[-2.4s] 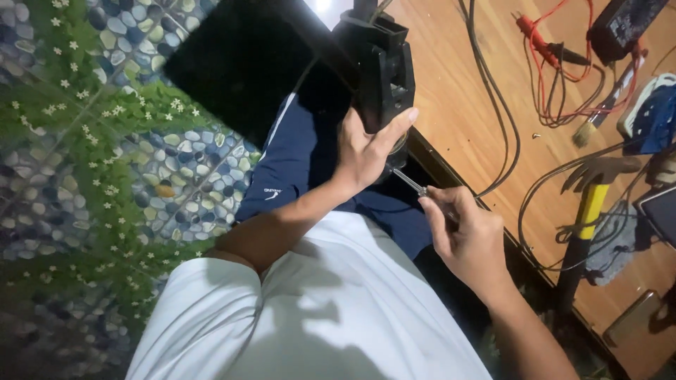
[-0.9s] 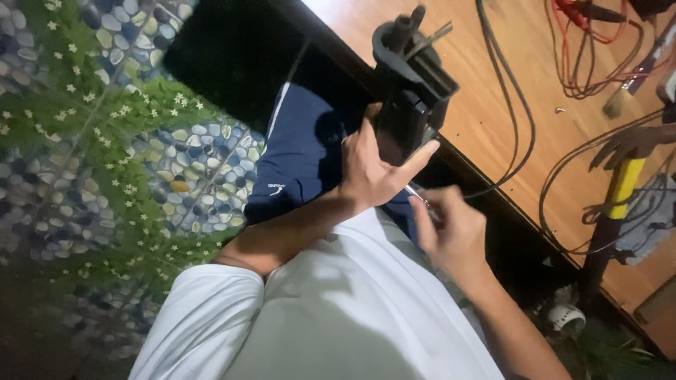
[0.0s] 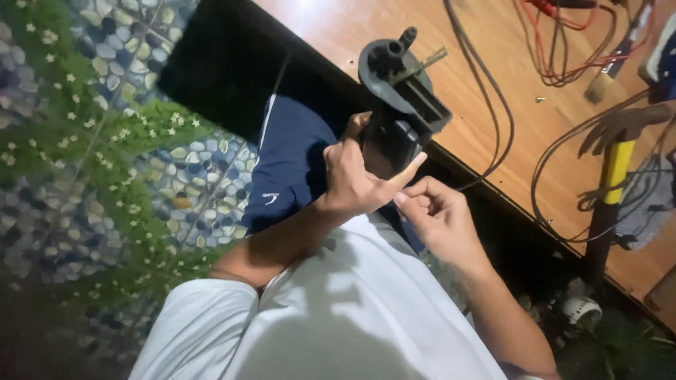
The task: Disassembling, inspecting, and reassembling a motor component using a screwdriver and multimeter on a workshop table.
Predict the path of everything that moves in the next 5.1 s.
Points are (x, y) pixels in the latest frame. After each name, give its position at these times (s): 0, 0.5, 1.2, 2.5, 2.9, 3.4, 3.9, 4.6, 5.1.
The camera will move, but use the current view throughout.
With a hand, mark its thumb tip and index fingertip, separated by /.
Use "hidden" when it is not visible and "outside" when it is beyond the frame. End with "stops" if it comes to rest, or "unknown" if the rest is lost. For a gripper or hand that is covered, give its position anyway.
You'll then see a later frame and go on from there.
black plastic fan housing with power cord: (397, 114) (381, 106) (340, 105) (347, 88) (349, 85) (350, 86) (368, 94) (369, 98) (368, 101)
clear-handled tester screwdriver: (414, 203) (402, 200) (466, 193) (538, 118) (547, 114) (533, 92) (505, 100) (405, 104) (424, 93)
left hand: (425, 156)/(385, 118) (422, 146)/(374, 112) (356, 102)/(377, 126) (360, 76)/(370, 112) (361, 79)/(371, 115) (366, 84)/(368, 106) (393, 107)/(389, 107) (395, 124)/(394, 115) (399, 126)/(393, 108)
right hand: (399, 199)/(401, 201) (391, 196)/(396, 199) (462, 202)/(468, 190) (540, 130)/(522, 109) (534, 124)/(534, 104) (524, 94)/(534, 93) (461, 101)/(474, 93) (383, 102)/(384, 98) (390, 95)/(391, 76)

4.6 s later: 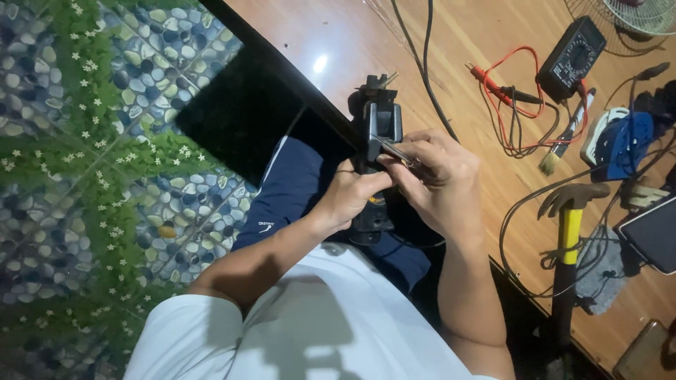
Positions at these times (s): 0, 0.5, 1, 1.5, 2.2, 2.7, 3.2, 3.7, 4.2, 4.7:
clear-handled tester screwdriver: (406, 159) (420, 153) (453, 165) (437, 188) (415, 170) (410, 166) (402, 164) (407, 170) (411, 173) (425, 179)
left hand: (395, 177)/(394, 169) (398, 178)/(393, 164) (398, 177)/(390, 166) (393, 176)/(388, 182) (395, 175)/(390, 184) (393, 176)/(388, 179) (393, 177)/(388, 183) (393, 178)/(388, 185) (396, 176)/(392, 179) (403, 176)/(392, 174)
right hand: (389, 157)/(390, 154) (395, 152)/(397, 139) (452, 182)/(450, 147) (437, 202)/(453, 187) (415, 186)/(421, 177) (415, 180)/(425, 168) (406, 181)/(409, 173) (416, 185)/(421, 181) (412, 183)/(422, 177) (430, 198)/(433, 177)

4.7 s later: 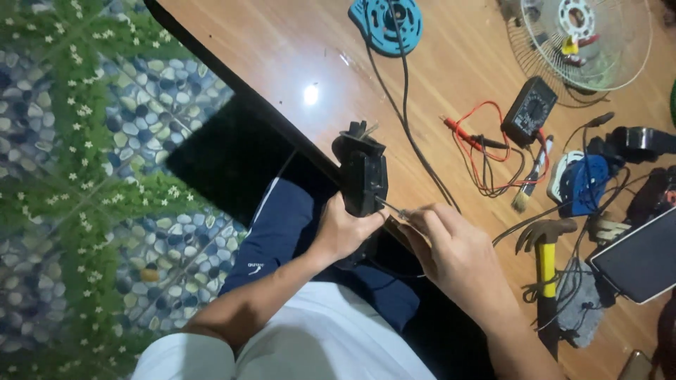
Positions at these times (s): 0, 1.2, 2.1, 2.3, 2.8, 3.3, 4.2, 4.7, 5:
black plastic fan housing with power cord: (362, 185) (376, 172) (375, 179) (375, 181) (371, 180) stops
clear-handled tester screwdriver: (405, 216) (425, 204) (423, 214) (415, 212) (414, 217) (414, 216) (413, 216) (413, 215) (408, 212)
left hand: (383, 213)/(374, 211) (396, 208)/(383, 198) (400, 208)/(377, 204) stops
right hand: (409, 234)/(411, 215) (436, 220)/(429, 198) (419, 222)/(430, 204) (424, 217)/(421, 221) (419, 223)/(422, 222) (417, 219)/(421, 221) (412, 219)/(416, 213) (411, 218)/(419, 221) (409, 212)/(410, 209)

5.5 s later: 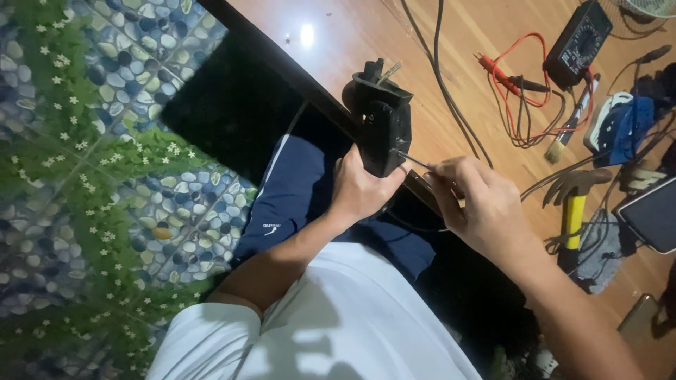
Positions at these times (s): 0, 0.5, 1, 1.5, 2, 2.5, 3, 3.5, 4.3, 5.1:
black plastic fan housing with power cord: (381, 127) (373, 126) (377, 126) (374, 126) (372, 129) (354, 130) (417, 134) (431, 169) (377, 144) (394, 136)
clear-handled tester screwdriver: (434, 169) (429, 171) (430, 172) (427, 171) (426, 171) (504, 166) (530, 156) stops
left hand: (407, 162)/(381, 161) (407, 159)/(379, 156) (405, 157)/(379, 156) (405, 157)/(379, 153) (403, 161)/(378, 153) (399, 156)/(376, 149) (440, 174)/(418, 155) (469, 217)/(449, 188) (410, 169)/(388, 177) (413, 147)/(435, 100)
right hand: (429, 169)/(434, 173) (431, 173)/(437, 178) (428, 172)/(434, 176) (424, 171)/(431, 176) (419, 171)/(428, 171) (498, 170)/(508, 164) (459, 193)/(491, 169) (393, 244)/(442, 199) (501, 188)/(519, 181) (463, 169)/(485, 150)

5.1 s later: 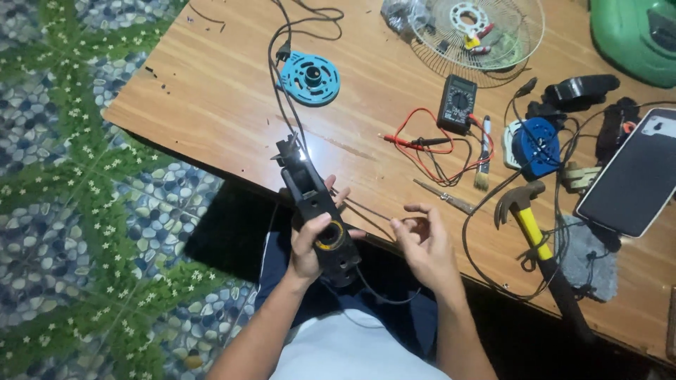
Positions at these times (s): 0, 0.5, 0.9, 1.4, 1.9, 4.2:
black plastic fan housing with power cord: (317, 211) (316, 224) (327, 227) (374, 191) outside hidden
left hand: (326, 213)/(337, 185) (313, 221)/(336, 220) (345, 244)/(353, 228) (302, 181)/(305, 165) (309, 78)/(282, 85) (307, 257)/(289, 275)
right hand: (394, 223)/(405, 207) (361, 255)/(342, 270) (371, 257)/(342, 259) (420, 266)/(393, 204) (650, 337)/(626, 225) outside

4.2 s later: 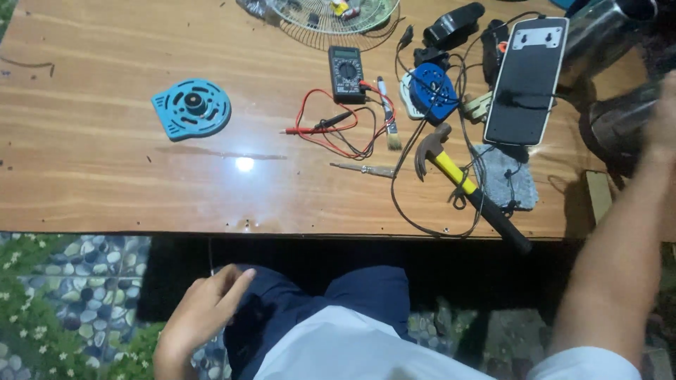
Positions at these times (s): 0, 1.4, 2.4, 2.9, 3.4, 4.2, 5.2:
small transformer with red coil: hidden hidden (580, 122) (597, 122) (341, 270) (282, 317) (299, 312)
left hand: (245, 274)/(236, 299) (244, 287)/(226, 298) (249, 278)/(234, 294) (241, 278)/(232, 293) (248, 276)/(291, 266) (271, 301)/(294, 311) (271, 307)/(307, 313)
right hand: (661, 78)/(650, 105) (574, 115)/(577, 111) (573, 131)/(591, 117) (581, 135)/(613, 116) (329, 300)/(353, 252) (278, 334)/(277, 320) (323, 306)/(321, 303)

